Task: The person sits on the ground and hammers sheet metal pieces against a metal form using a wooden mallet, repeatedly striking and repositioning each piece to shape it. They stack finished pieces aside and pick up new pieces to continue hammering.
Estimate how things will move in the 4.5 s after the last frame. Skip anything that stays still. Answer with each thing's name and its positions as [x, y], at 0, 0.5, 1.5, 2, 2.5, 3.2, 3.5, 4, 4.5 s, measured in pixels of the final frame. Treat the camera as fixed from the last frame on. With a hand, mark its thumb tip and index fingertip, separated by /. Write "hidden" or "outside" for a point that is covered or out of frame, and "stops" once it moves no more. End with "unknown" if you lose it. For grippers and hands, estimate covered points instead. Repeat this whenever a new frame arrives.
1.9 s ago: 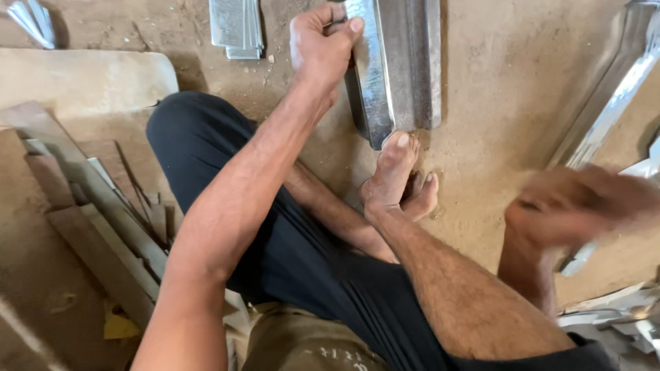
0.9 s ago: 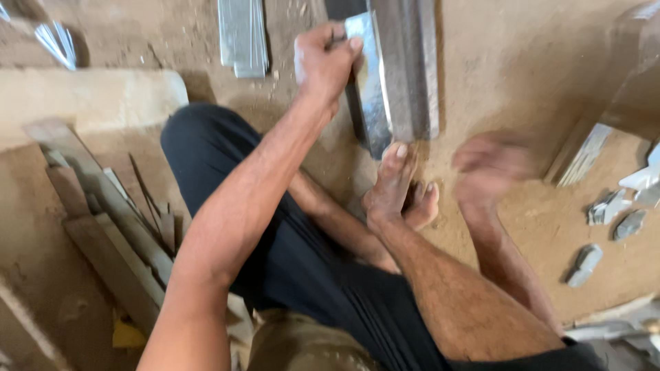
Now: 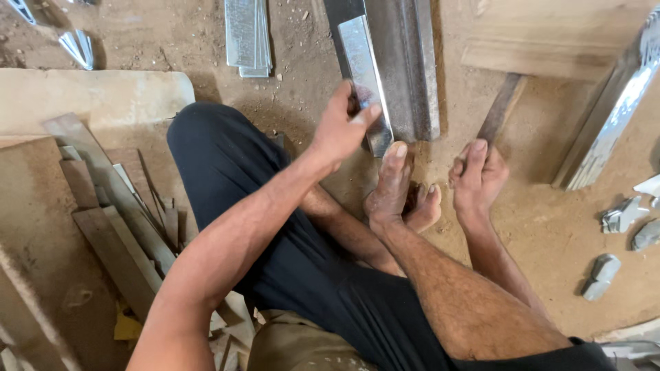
wooden mallet: [521, 57] [440, 36] [440, 96] [521, 62] [521, 62] [514, 81] outside [498, 112] [504, 34]
sheet metal strip with folded edges: [365, 82] [361, 60] [362, 55] [473, 85] [386, 19] [361, 1] [362, 0] [368, 28] [377, 72]
left hand: [375, 98]/[368, 89] [362, 60]/[353, 45] [366, 62]/[357, 49] [451, 128]/[457, 129] [388, 19]/[376, 9] outside outside [371, 18]/[361, 9] [375, 69]/[362, 67]
right hand: [484, 140]/[470, 155] [479, 125]/[476, 138] [480, 167]/[473, 176] [437, 154]/[425, 133] [418, 80]/[438, 50] [479, 180]/[487, 168] [545, 226]/[506, 201] [469, 184]/[470, 184] [477, 158]/[471, 167]

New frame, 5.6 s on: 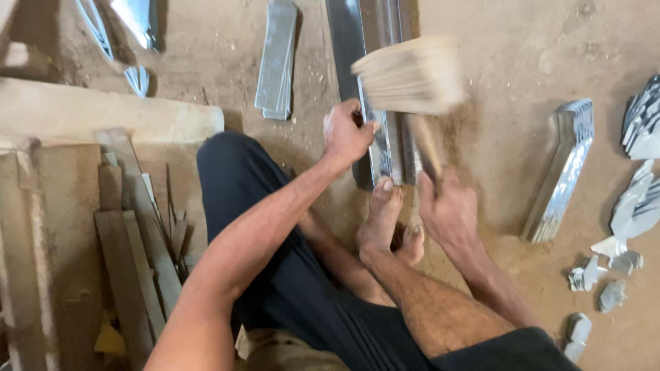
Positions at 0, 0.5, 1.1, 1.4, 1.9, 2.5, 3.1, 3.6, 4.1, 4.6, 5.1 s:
wooden mallet: [412, 88] [607, 233] [597, 270] [609, 298] [561, 169] [483, 162] [458, 146] [458, 146] [476, 159] [426, 92] [543, 82]
sheet metal strip with folded edges: [378, 129] [376, 129] [377, 128] [377, 128] [374, 122] [367, 94] [395, 151] [392, 112] [315, 109] [327, 110] [329, 109]
left hand: [375, 125]/[362, 125] [370, 82]/[362, 84] [371, 82]/[362, 84] [370, 82]/[362, 85] [373, 107]/[366, 102] [372, 77]/[361, 75] [384, 145]/[394, 134] [376, 115]/[377, 116] [321, 112]/[329, 111] [332, 109]/[356, 87] [334, 107]/[358, 87]
right hand: [429, 182]/[445, 185] [475, 209]/[473, 204] [486, 246]/[478, 242] [522, 257]/[505, 256] [517, 247]/[498, 238] [458, 216]/[469, 222] [372, 143]/[379, 122] [412, 158]/[428, 138] [459, 201]/[465, 198] [431, 164]/[419, 157] [490, 186]/[487, 170]

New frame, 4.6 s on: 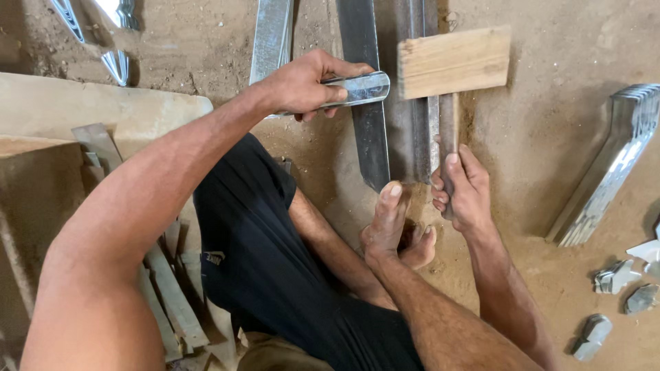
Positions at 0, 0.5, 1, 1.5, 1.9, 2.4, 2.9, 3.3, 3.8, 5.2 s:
wooden mallet: [454, 74] [614, 72] [649, 262] [654, 234] [462, 83] outside [520, 95] [520, 95] [520, 95] [451, 45]
sheet metal strip with folded edges: [335, 94] [337, 92] [338, 90] [338, 91] [338, 90] [336, 90] [362, 165] [375, 121] [374, 81] [376, 75]
left hand: [340, 92]/[370, 66] [343, 90]/[371, 65] [345, 90]/[373, 65] [347, 92]/[376, 64] [346, 90]/[374, 65] [346, 94]/[374, 68] [375, 169]/[400, 148] [357, 127]/[362, 130] [350, 88]/[364, 69] [356, 77]/[367, 66]
right hand: [454, 158]/[440, 147] [523, 195]/[521, 175] [527, 210]/[526, 194] [510, 201]/[490, 189] [528, 173]/[490, 177] [528, 150]/[489, 158] [464, 167]/[455, 161] [428, 110]/[427, 117] [462, 71]/[459, 62] [453, 171]/[466, 173]

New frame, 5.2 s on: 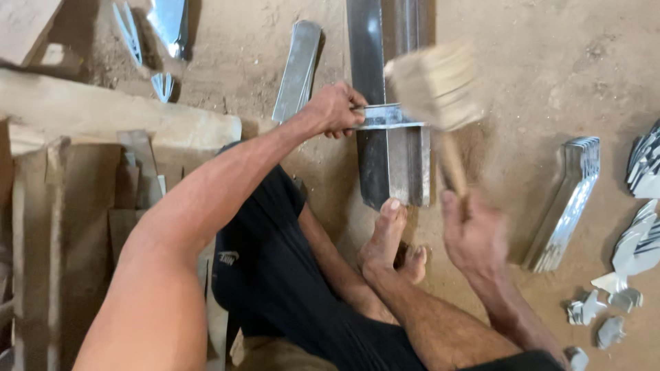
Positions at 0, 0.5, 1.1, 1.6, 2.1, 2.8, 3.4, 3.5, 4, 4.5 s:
wooden mallet: [438, 98] outside [643, 278] [609, 112] [485, 119] [477, 116] stops
sheet metal strip with folded edges: [376, 117] [381, 115] [384, 117] [361, 121] [332, 122] [451, 188] [553, 198] [548, 198] hidden hidden
left hand: [360, 118]/[369, 110] [362, 116]/[366, 113] [361, 119]/[365, 118] [349, 122]/[350, 124] [311, 126]/[307, 132] [383, 192]/[395, 189] [297, 65]/[298, 60] [291, 58]/[291, 52] [303, 68]/[264, 25] [305, 64]/[273, 42]
right hand: [442, 196]/[452, 200] [578, 230]/[538, 224] [583, 239]/[550, 237] [501, 196]/[478, 208] [442, 195]/[434, 211] [461, 188]/[461, 183] [559, 172]/[603, 163] [554, 170]/[592, 162] [504, 146]/[557, 125] [432, 174]/[455, 159]

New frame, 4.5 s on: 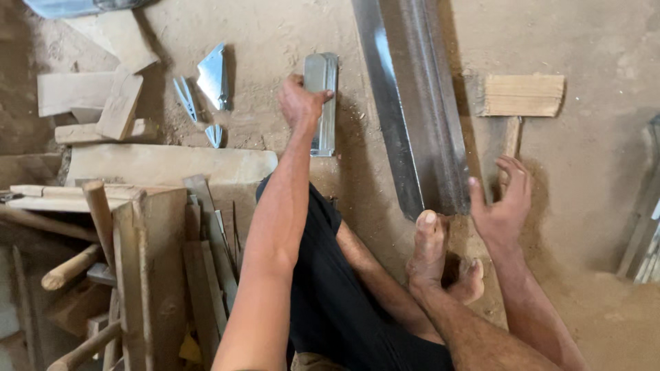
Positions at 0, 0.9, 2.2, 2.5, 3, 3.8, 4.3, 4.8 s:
bunch of flat sheet metal strips: [318, 98] [337, 100] [411, 166] [411, 169] [412, 169] [300, 142] [291, 108] [296, 105]
left hand: [331, 92]/[300, 80] [343, 76]/[342, 58] [421, 161]/[422, 120] [422, 162]/[422, 125] [421, 163]/[421, 124] [285, 101]/[288, 94] [282, 88]/[275, 63] [291, 87]/[281, 62]
right hand: [475, 180]/[499, 161] [473, 191]/[481, 173] [408, 228]/[420, 178] [409, 225]/[419, 180] [408, 221]/[416, 181] [349, 145]/[359, 126] [342, 131]/[356, 108] [330, 108]/[335, 56]

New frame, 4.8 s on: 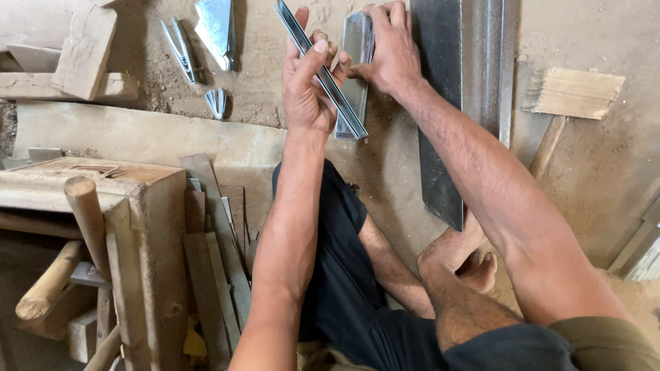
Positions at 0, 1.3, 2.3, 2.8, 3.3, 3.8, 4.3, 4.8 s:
bunch of flat sheet metal strips: [323, 72] [450, 133] [462, 145] [470, 152] [478, 208] [446, 122] [427, 121] [399, 95]
left hand: [322, 49]/[306, 10] [472, 144]/[477, 78] [485, 156]/[486, 95] [493, 179]/[487, 136] [502, 222]/[524, 208] [452, 117]/[431, 72] [419, 101]/[396, 63] [397, 78]/[382, 42]
right hand: [351, 74]/[368, 10] [434, 205]/[451, 175] [441, 216]/[453, 171] [445, 205]/[449, 182] [455, 189]/[458, 176] [436, 188]/[435, 180] [444, 180]/[446, 164] [470, 171]/[471, 160]

